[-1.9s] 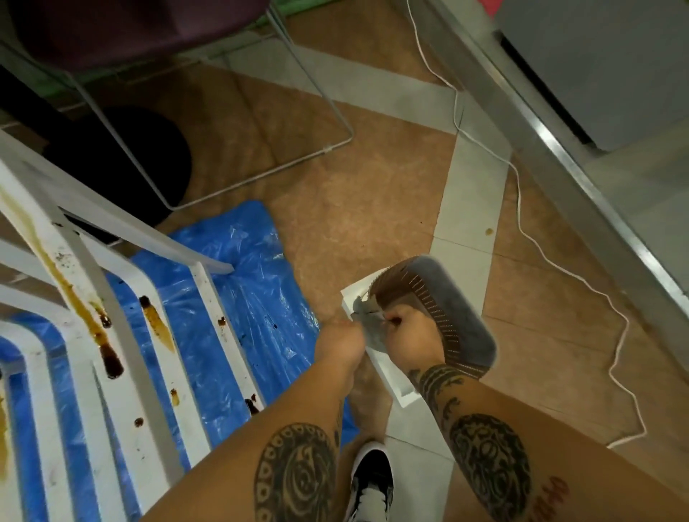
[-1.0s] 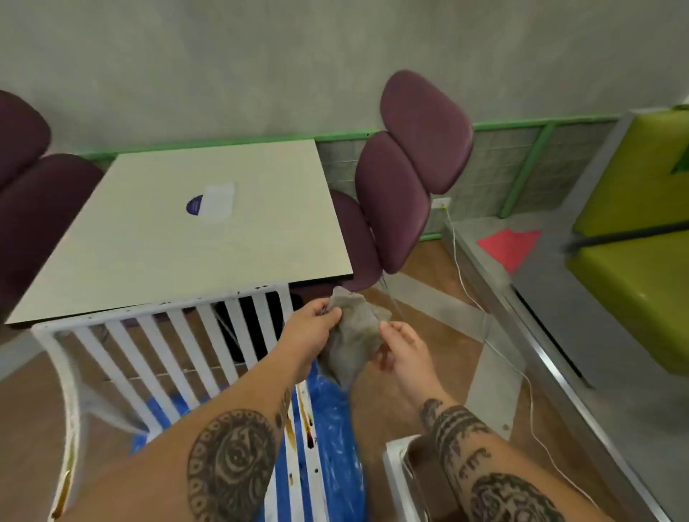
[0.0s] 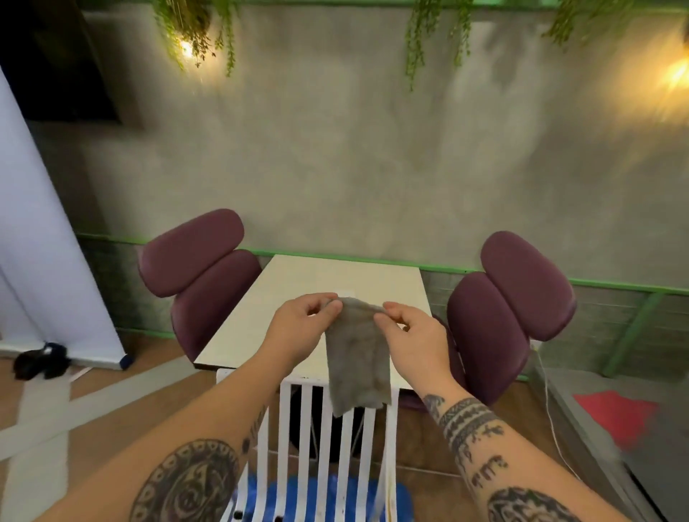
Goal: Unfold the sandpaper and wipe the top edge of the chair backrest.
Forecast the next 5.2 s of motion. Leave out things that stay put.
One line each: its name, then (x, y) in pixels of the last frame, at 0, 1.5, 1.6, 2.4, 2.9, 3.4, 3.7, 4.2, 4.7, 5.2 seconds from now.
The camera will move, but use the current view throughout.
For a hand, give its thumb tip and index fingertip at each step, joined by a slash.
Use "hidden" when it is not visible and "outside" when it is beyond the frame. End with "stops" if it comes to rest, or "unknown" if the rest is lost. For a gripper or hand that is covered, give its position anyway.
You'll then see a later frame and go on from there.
gray cloth-like sanding sheet: (357, 355) (385, 350) (380, 337) (365, 374) (368, 383) (347, 440) (351, 440) (362, 423) (376, 381) (356, 386)
left hand: (338, 302)/(339, 313) (358, 339)/(364, 332) (344, 328)/(350, 326) (343, 285)/(376, 320) (341, 316)/(361, 337) (330, 400)/(334, 415) (343, 429)/(338, 407) (350, 403)/(353, 409) (317, 383)/(318, 384) (332, 387)/(316, 393)
right hand: (380, 313)/(377, 316) (436, 275)/(425, 285) (449, 274)/(435, 289) (368, 306)/(355, 309) (375, 356)/(375, 337) (356, 398)/(348, 411) (354, 405)/(373, 391) (367, 408)/(367, 400) (381, 376)/(382, 376) (355, 383)/(362, 383)

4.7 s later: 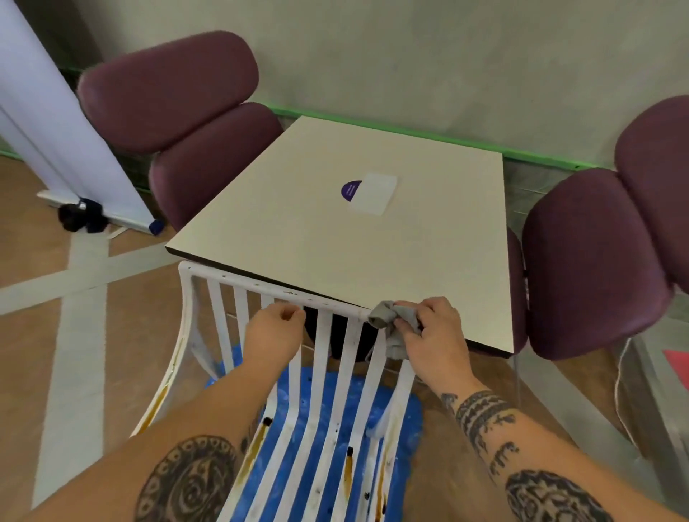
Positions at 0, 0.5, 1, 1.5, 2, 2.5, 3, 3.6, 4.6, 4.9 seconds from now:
gray cloth-like sanding sheet: (392, 323) (363, 320) (404, 327) (391, 326) (385, 325) (350, 321) (346, 343) (332, 368) (325, 297) (308, 295)
left hand: (297, 309)/(302, 311) (329, 313)/(309, 314) (323, 312)/(326, 321) (324, 314)/(324, 318) (324, 314)/(326, 321) (325, 314)/(324, 318) (324, 316)/(326, 325) (314, 326)/(319, 334) (340, 311)/(344, 298) (320, 299)/(328, 290)
right hand: (402, 318)/(404, 316) (361, 315)/(372, 316) (408, 313)/(418, 323) (395, 324)/(402, 325) (389, 322)/(398, 315) (361, 326)/(358, 323) (362, 323)/(368, 330) (341, 359)/(342, 367) (357, 302)/(356, 313) (361, 300)/(367, 316)

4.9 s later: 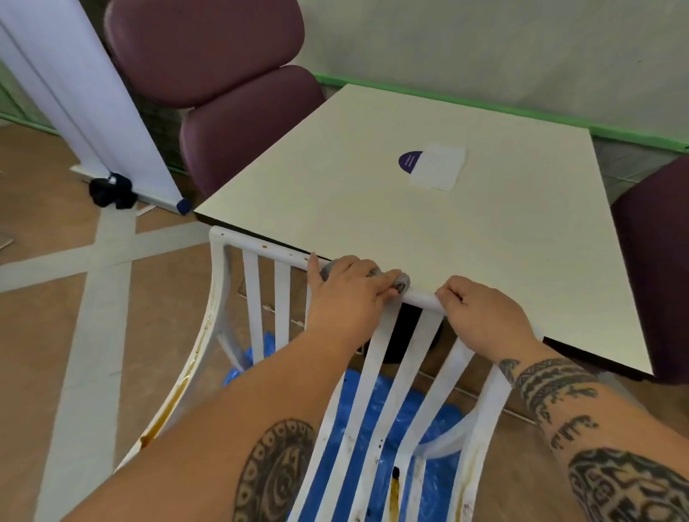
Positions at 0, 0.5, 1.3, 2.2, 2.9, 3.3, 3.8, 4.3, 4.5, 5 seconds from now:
gray cloth-like sanding sheet: (371, 277) (299, 251) (250, 237) (219, 231) (417, 350) (404, 391) (422, 366) (505, 389) (556, 383) (475, 442)
left hand: (389, 283)/(396, 272) (312, 251)/(317, 251) (256, 242)/(262, 236) (216, 234)/(218, 227) (422, 349)/(419, 340) (392, 380)/(393, 380) (410, 353)/(408, 359) (483, 361)/(496, 363) (465, 325)/(482, 311) (453, 303)/(454, 293)
right hand: (444, 287)/(450, 309) (394, 275)/(383, 284) (390, 271)/(383, 277) (390, 273)/(381, 279) (422, 281)/(424, 286) (437, 293)/(440, 296) (439, 293)/(446, 302) (507, 378)/(503, 345) (554, 390)/(548, 363) (495, 458)/(472, 431)

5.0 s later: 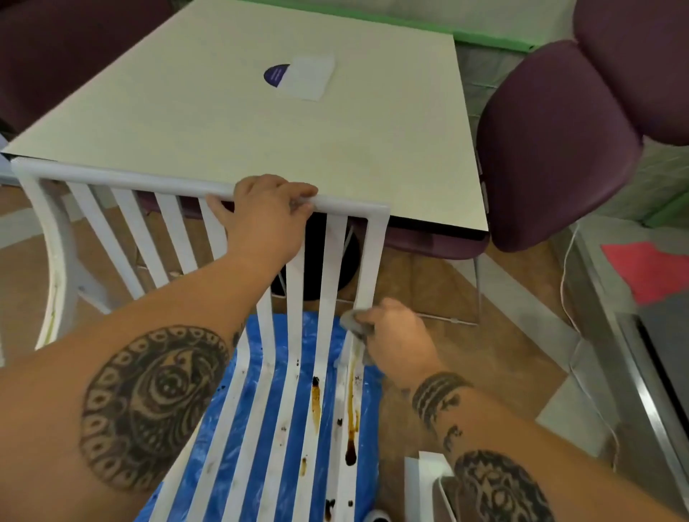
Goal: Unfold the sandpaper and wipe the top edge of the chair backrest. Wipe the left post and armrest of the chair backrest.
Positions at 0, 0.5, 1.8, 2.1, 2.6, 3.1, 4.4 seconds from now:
gray cloth-like sanding sheet: (356, 323) (356, 300) (120, 313) (19, 265) (34, 217) (2, 181) (57, 306)
left hand: (307, 194)/(311, 188) (307, 200)/(313, 189) (113, 286)/(122, 278) outside outside/(5, 378) (23, 375)/(38, 372) outside/(24, 365)
right hand: (373, 330)/(354, 315) (369, 306)/(353, 289) (106, 281)/(100, 267) (21, 232)/(20, 221) (42, 211)/(38, 200) (12, 185)/(18, 177) (70, 287)/(66, 279)

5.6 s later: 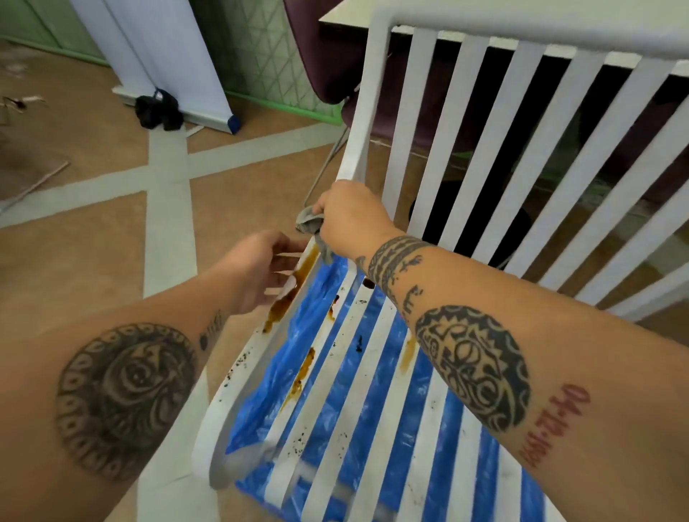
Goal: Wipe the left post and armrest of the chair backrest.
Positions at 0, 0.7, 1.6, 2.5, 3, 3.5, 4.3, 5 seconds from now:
gray cloth-like sanding sheet: (312, 224) (299, 267) (302, 273) (291, 291) (268, 306) (248, 363) (223, 401) (216, 443)
left hand: (286, 247)/(309, 254) (258, 286)/(272, 292) (288, 267)/(291, 269) (267, 263)/(287, 270) (237, 281)/(261, 286) (233, 351)/(240, 342) (188, 386)/(198, 373) (239, 362)/(247, 354)
right hand: (331, 219)/(324, 209) (324, 261)/(317, 256) (322, 264)/(310, 261) (309, 295)/(286, 275) (286, 305)/(264, 291) (250, 362)/(233, 357) (253, 392)/(227, 374) (244, 442)/(221, 423)

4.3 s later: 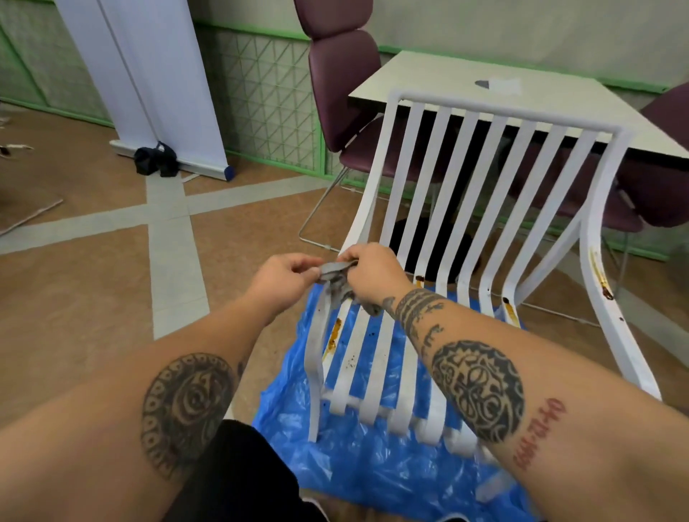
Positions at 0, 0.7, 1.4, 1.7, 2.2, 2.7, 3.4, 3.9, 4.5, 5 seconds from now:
gray cloth-like sanding sheet: (339, 280) (329, 314) (328, 323) (338, 255) (351, 246) (351, 211) (317, 291) (371, 279) (369, 202) (355, 257)
left hand: (319, 271)/(326, 262) (328, 279)/(331, 276) (316, 275)/(321, 275) (311, 273)/(321, 271) (315, 247)/(326, 245) (330, 264)/(333, 244) (291, 238)/(296, 236) (325, 249)/(334, 244) (347, 241)/(349, 228) (343, 241)/(347, 229)
right hand: (359, 271)/(339, 266) (351, 307)/(328, 306) (343, 313)/(324, 312) (351, 258)/(339, 245) (356, 230)/(346, 228) (359, 210)/(353, 209) (327, 286)/(320, 288) (380, 273)/(367, 261) (379, 195)/(375, 187) (362, 245)/(356, 245)

